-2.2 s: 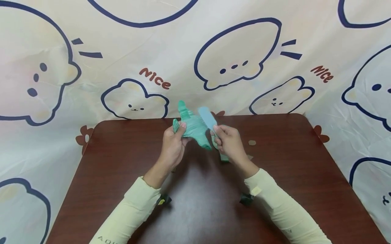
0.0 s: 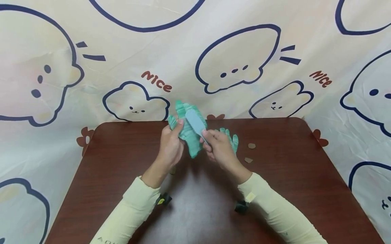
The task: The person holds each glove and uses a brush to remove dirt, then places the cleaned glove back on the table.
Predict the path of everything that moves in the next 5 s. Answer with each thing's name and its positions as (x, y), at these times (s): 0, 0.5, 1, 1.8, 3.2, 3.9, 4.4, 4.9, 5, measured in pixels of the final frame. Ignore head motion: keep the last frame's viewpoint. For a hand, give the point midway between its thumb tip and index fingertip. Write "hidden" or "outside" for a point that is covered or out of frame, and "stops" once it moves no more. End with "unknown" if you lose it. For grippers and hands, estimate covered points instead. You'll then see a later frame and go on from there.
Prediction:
green knit glove: (190, 129) (185, 127) (184, 125) (184, 124) (194, 129) (196, 131) (198, 131) (191, 135) (194, 139)
light blue brush: (200, 130) (221, 125) (214, 126) (227, 124) (227, 124) (206, 133) (213, 130) (259, 133) (264, 134)
left hand: (180, 117) (172, 117) (175, 117) (169, 114) (180, 118) (188, 120) (188, 121) (181, 125) (183, 128)
right hand: (198, 137) (217, 129) (211, 133) (222, 128) (222, 129) (206, 140) (213, 138) (254, 134) (259, 134)

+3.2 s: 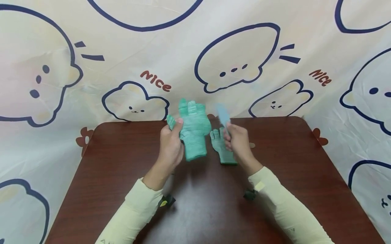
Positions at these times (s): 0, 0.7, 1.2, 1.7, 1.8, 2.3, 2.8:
green knit glove: (194, 129) (196, 130) (198, 130) (190, 135) (193, 139) (197, 143) (194, 146)
light blue brush: (226, 123) (206, 132) (213, 129) (259, 132) (264, 133) (271, 140) (269, 144)
left hand: (180, 118) (187, 119) (188, 121) (180, 125) (183, 127) (187, 134) (180, 137)
right hand: (222, 129) (205, 140) (212, 137) (254, 134) (258, 134) (266, 141) (265, 145)

